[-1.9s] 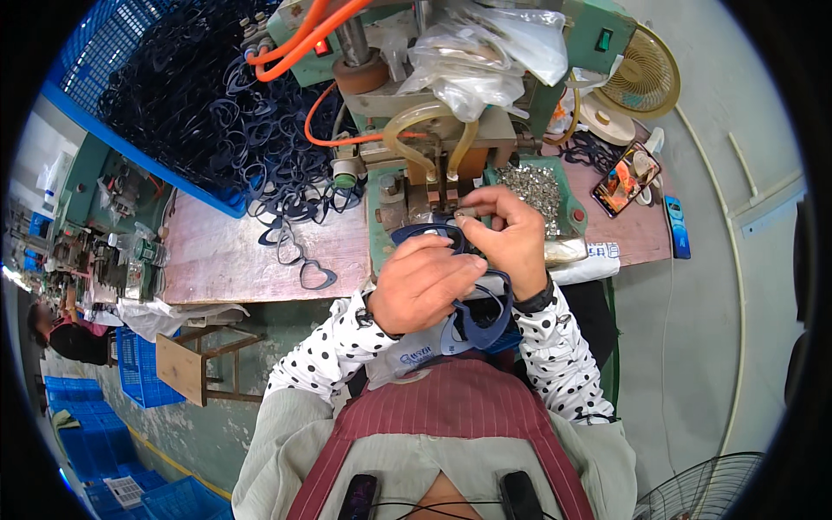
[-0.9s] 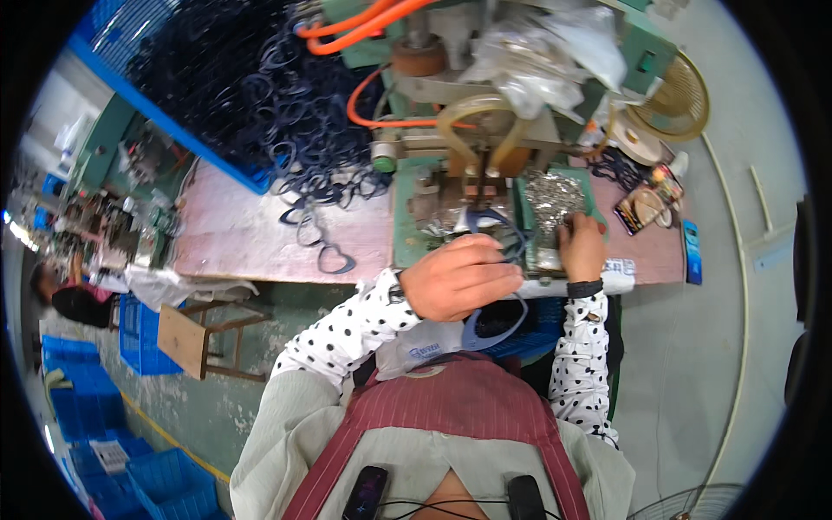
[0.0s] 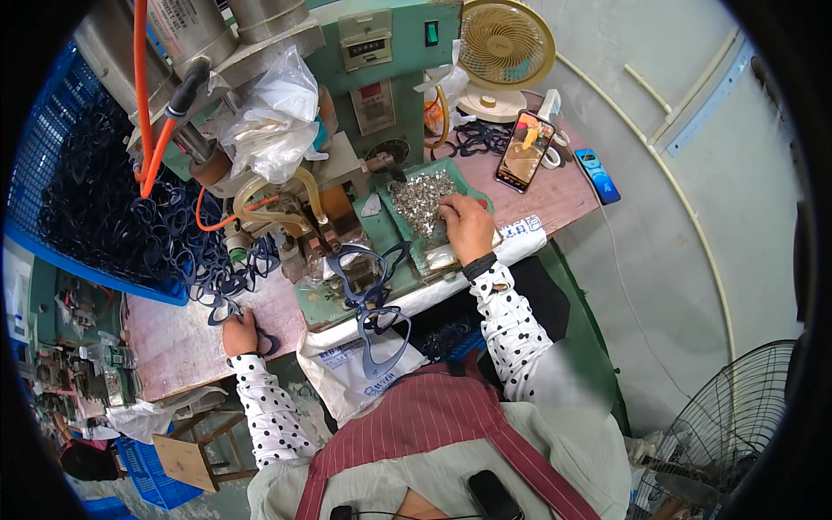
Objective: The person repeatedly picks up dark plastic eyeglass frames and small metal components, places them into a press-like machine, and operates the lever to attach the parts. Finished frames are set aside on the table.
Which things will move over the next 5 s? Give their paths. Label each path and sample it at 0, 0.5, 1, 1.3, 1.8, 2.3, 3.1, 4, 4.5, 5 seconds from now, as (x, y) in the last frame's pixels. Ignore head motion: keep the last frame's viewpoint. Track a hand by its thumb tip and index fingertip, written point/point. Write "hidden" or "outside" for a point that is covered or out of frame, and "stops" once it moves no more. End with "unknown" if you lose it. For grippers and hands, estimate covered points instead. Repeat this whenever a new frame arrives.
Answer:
navy heart-shaped eyeglass frame: (250, 330) (278, 306) (369, 339) (379, 305) (385, 300) (386, 299) (386, 299) hidden hidden hidden
navy heart-shaped eyeglass frame: hidden hidden hidden hidden hidden hidden (233, 281) (218, 240) (376, 302) (382, 300)
left hand: (249, 310)/(241, 324) (310, 305)/(308, 296) (383, 336)/(394, 317) (383, 320)/(400, 292) (386, 314)/(400, 291) (237, 252)/(225, 259) (245, 278)/(240, 285) (219, 244)/(230, 225) (381, 316)/(386, 293) (386, 315)/(385, 294)
right hand: (445, 207)/(445, 204) (375, 235)/(370, 211) (341, 242)/(351, 209) (430, 201)/(438, 178) (447, 212)/(455, 209) (452, 202)/(455, 199) (384, 235)/(378, 225) (344, 245)/(358, 206) (443, 192)/(452, 170) (444, 204)/(447, 200)

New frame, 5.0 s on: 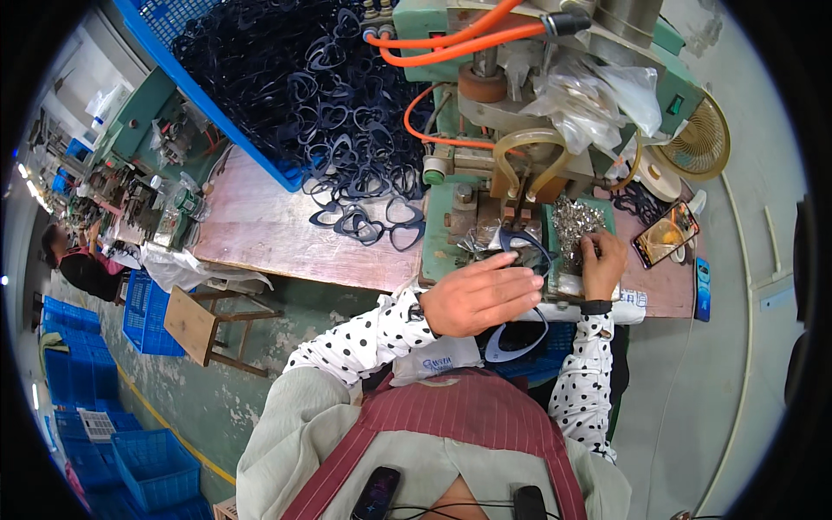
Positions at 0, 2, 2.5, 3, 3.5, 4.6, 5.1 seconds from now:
navy heart-shaped eyeglass frame: hidden (473, 240) (509, 304) (519, 294) stops
left hand: (512, 308)/(530, 292) (484, 277)/(497, 261) (499, 310)/(524, 299) (516, 308)/(535, 290) (383, 219)/(388, 208) (372, 197)/(368, 185) (355, 213)/(353, 204)
right hand: (587, 240)/(591, 237) (514, 227)/(540, 197) (532, 224)/(561, 191) (582, 252)/(592, 246) (598, 242)/(598, 240) (592, 239)/(598, 235) (584, 242)/(584, 239)

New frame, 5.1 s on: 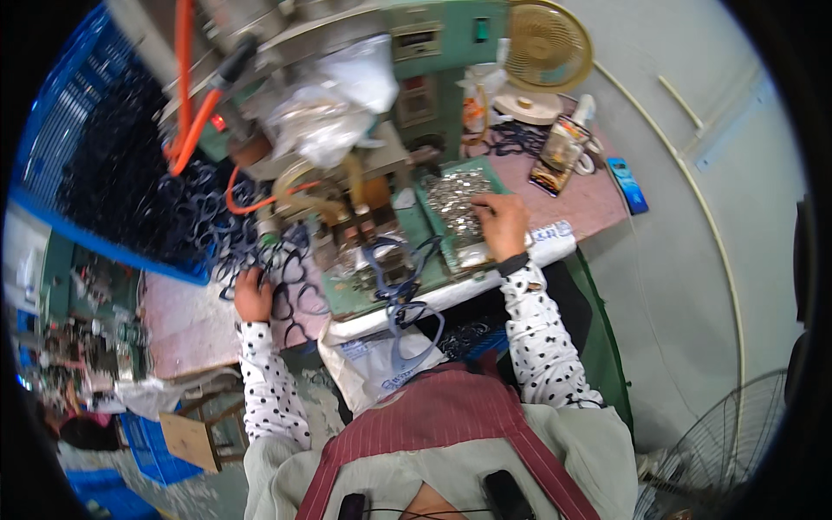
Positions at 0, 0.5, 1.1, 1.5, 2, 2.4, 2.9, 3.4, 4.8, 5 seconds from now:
navy heart-shaped eyeglass frame: (252, 270) (278, 250) (261, 220) (289, 241) (416, 295) (419, 293) (401, 302) (401, 302) hidden hidden
navy heart-shaped eyeglass frame: hidden hidden hidden hidden (281, 323) (281, 323) (273, 305) (268, 295) (403, 309) (407, 297)
left hand: (263, 280)/(259, 272) (279, 253)/(282, 239) (263, 226)/(270, 210) (302, 249)/(297, 226) (417, 309)/(422, 285) (421, 310)/(421, 286) (289, 313)/(278, 310) (265, 294)/(265, 292) (407, 312)/(418, 293) (411, 307)/(423, 286)
right hand: (476, 207)/(474, 203) (394, 235)/(398, 208) (378, 238)/(393, 195) (377, 235)/(396, 193) (496, 197)/(500, 184) (481, 205)/(487, 200) (477, 205)/(478, 201) (452, 205)/(451, 197) (414, 210)/(429, 176) (478, 197)/(486, 181)

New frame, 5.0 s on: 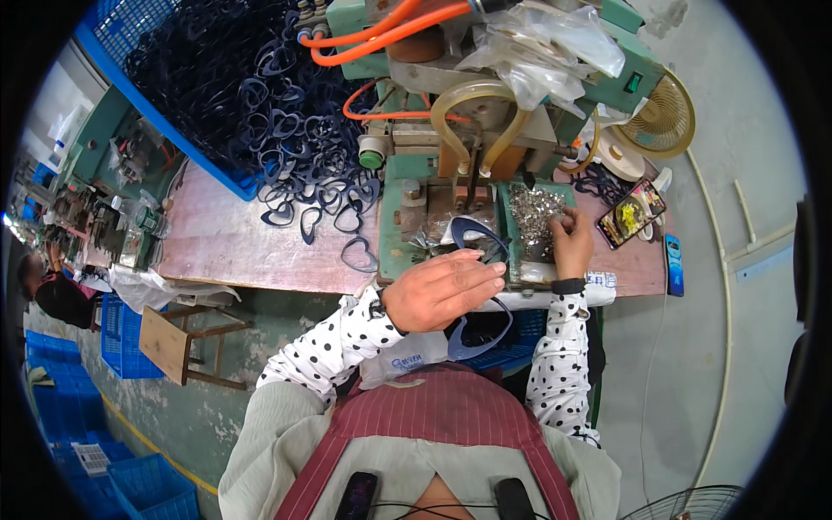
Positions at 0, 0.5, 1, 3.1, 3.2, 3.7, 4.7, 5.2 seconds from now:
navy heart-shaped eyeglass frame: (355, 237) (355, 237) (346, 237) (477, 286) stops
navy heart-shaped eyeglass frame: hidden hidden hidden hidden hidden (310, 206) (361, 233) (331, 215)
left hand: (472, 297)/(496, 281) (451, 310)/(467, 286) (342, 241)/(348, 232) (461, 299)/(480, 283) (388, 253)/(393, 238) (311, 201)/(314, 198) (351, 206)/(354, 211) (319, 203)/(329, 208)
right hand: (549, 218)/(561, 206) (533, 226)/(539, 225) (544, 227)/(545, 222) (548, 225)/(551, 223) (549, 229)/(552, 227) (543, 227)/(544, 223) (558, 223)/(560, 222) (558, 219)/(558, 215)

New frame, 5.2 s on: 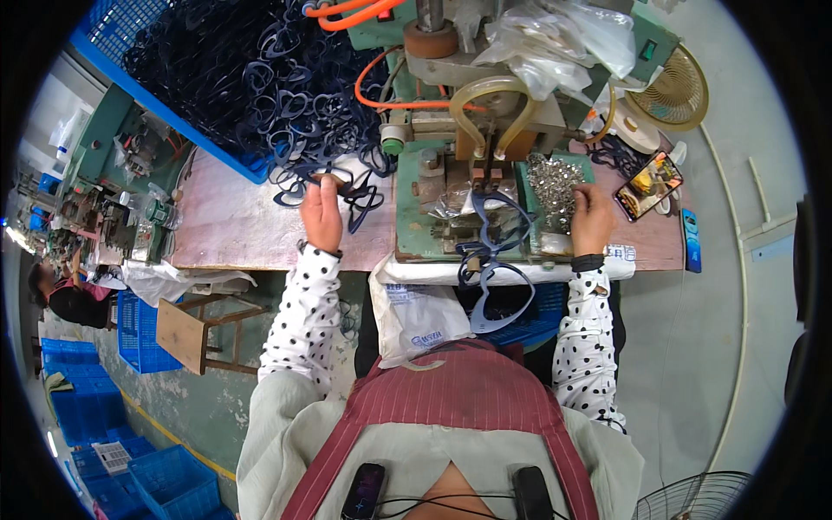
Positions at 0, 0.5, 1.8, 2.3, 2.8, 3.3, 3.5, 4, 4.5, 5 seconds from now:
navy heart-shaped eyeglass frame: (346, 192) (405, 128) (501, 261) (495, 261) (495, 261) (495, 261) (495, 261) hidden hidden hidden
navy heart-shaped eyeglass frame: hidden hidden hidden (466, 266) (461, 255) (466, 253) (474, 258) (460, 229) (495, 258) (500, 259)
left hand: (333, 180)/(343, 185) (395, 111)/(410, 129) (497, 272)/(524, 256) (459, 287)/(481, 288) (428, 242)/(458, 255) (445, 244)/(468, 252) (450, 242)/(470, 254) (469, 328)/(485, 309) (491, 276)/(512, 257) (495, 271)/(515, 254)
right hand: (578, 191)/(578, 188) (490, 191)/(503, 168) (563, 205)/(571, 198) (570, 194)/(572, 194) (571, 197)/(572, 193) (513, 200)/(514, 182) (496, 199)/(506, 174) (512, 177)/(534, 148) (570, 183)/(580, 169) (578, 198)/(586, 186)

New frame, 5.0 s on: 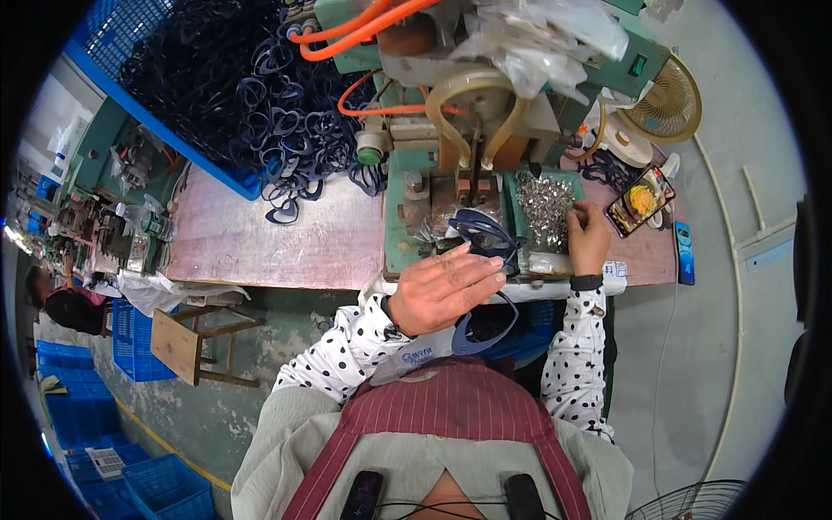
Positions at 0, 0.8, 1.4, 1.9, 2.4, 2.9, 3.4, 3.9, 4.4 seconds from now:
navy heart-shaped eyeglass frame: hidden hidden hidden hidden hidden (312, 197) (357, 163) (379, 159) (479, 292)
left hand: (481, 292)/(500, 275) (358, 123)/(349, 113) (330, 185)/(343, 171) (317, 242)/(324, 235) (328, 181)/(314, 181) (322, 211)/(339, 194) (376, 176)/(378, 158) (389, 168)/(399, 155) (475, 302)/(495, 287)
right hand: (569, 215)/(577, 204) (567, 218)/(572, 214) (560, 210)/(566, 209) (576, 206)/(579, 205) (573, 208)/(575, 207) (562, 218)/(562, 210) (482, 213)/(501, 186) (472, 212)/(503, 176) (494, 205)/(519, 171)

